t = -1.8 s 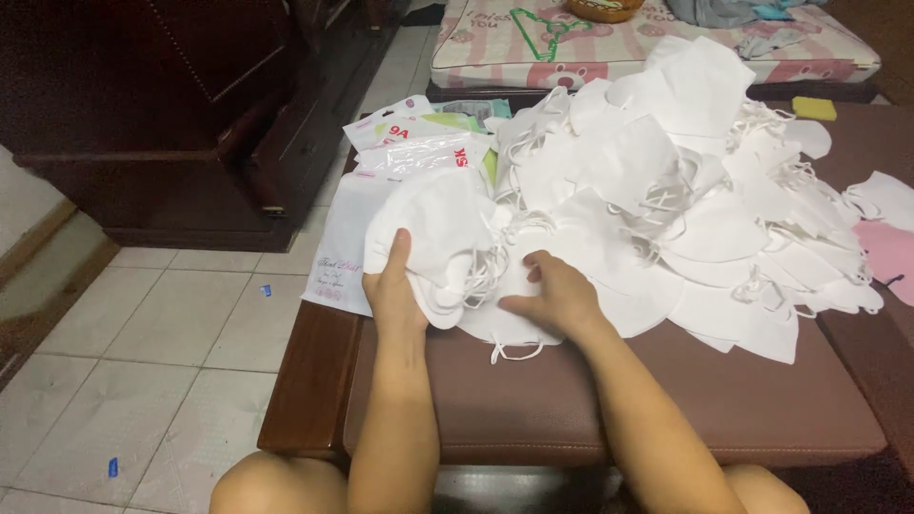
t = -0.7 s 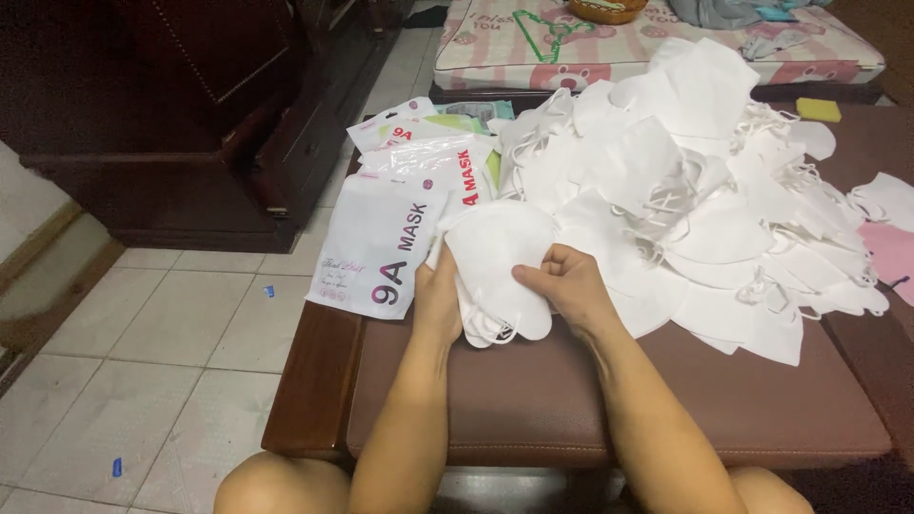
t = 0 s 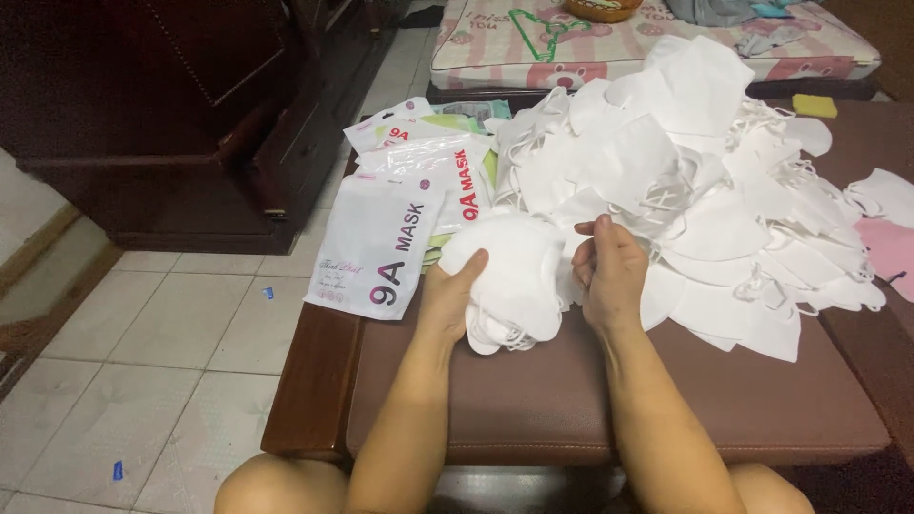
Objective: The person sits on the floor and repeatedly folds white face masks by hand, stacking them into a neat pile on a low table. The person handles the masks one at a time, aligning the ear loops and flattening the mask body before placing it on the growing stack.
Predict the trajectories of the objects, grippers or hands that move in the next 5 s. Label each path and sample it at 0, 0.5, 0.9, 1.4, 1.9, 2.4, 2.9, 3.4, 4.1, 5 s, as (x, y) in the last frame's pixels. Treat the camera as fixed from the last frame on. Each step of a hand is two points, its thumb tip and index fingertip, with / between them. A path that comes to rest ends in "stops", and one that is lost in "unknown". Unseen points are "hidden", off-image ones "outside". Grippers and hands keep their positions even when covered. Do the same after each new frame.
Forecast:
stack of white face masks: (500, 281) (466, 256) (439, 248) (458, 255) (484, 269) (434, 246) (433, 244) (433, 247) (473, 265) (457, 258)
white face mask: (511, 274) (469, 242) (443, 234) (459, 244) hidden hidden hidden hidden hidden hidden
white face mask: hidden (539, 275) (539, 275) (561, 214) (495, 249) (435, 232) (434, 230) (434, 232) hidden hidden
white face mask: hidden hidden hidden hidden hidden (519, 282) (519, 282) (527, 274) (507, 249) (460, 241)
left hand: (496, 250)/(480, 241) (442, 232)/(424, 216) (412, 227)/(406, 219) (439, 229)/(423, 228) (481, 243)/(457, 229) (419, 229)/(401, 225) (416, 230)/(396, 227) (421, 230)/(398, 225) (460, 236)/(439, 228) (432, 248)/(427, 230)
right hand: (607, 215)/(579, 228) (580, 227)/(576, 235) (524, 275)/(541, 248) (596, 219)/(597, 223) (551, 237)/(543, 245) (520, 281)/(536, 264) (517, 288)/(535, 266) (547, 268)/(552, 265) (554, 240)/(561, 237) (540, 258)/(570, 230)

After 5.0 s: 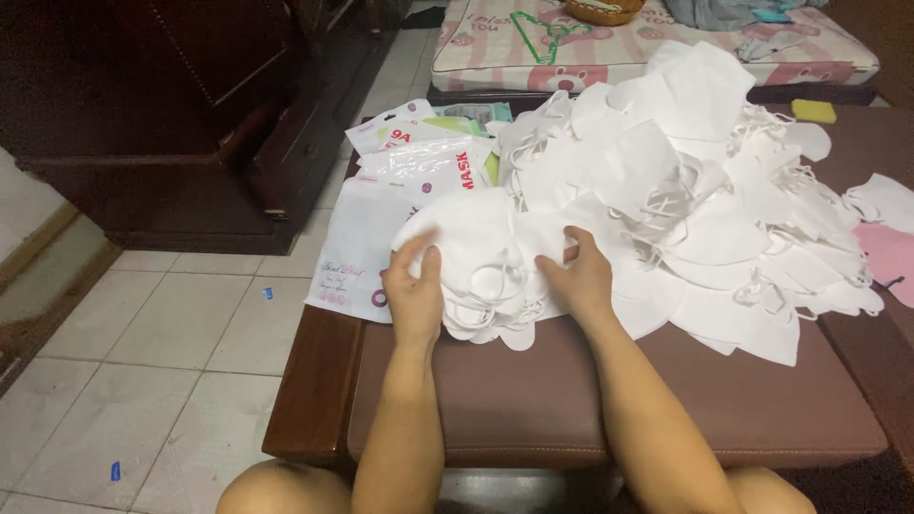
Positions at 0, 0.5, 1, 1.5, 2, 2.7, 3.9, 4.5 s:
stack of white face masks: (460, 260) (475, 273) (456, 263) (440, 252) (436, 248) (474, 275) (435, 250) (451, 259)
white face mask: (546, 254) (503, 239) (460, 243) (440, 233) (432, 225) hidden hidden hidden
white face mask: hidden hidden (541, 273) (541, 273) (510, 277) (494, 253) (434, 230) (450, 243)
white face mask: hidden hidden hidden hidden hidden hidden (520, 266) (568, 210)
left hand: (435, 250)/(431, 232) (444, 244)/(452, 235) (438, 246)/(422, 229) (415, 245)/(413, 229) (400, 243)/(395, 230) (440, 231)/(456, 232) (393, 234)/(399, 235) (424, 243)/(420, 229)
right hand: (541, 260)/(571, 232) (557, 244)/(566, 220) (583, 239)/(597, 219) (572, 245)/(583, 230) (510, 276)/(530, 241) (536, 253)/(541, 264) (529, 253)/(539, 240) (623, 219)/(619, 213)

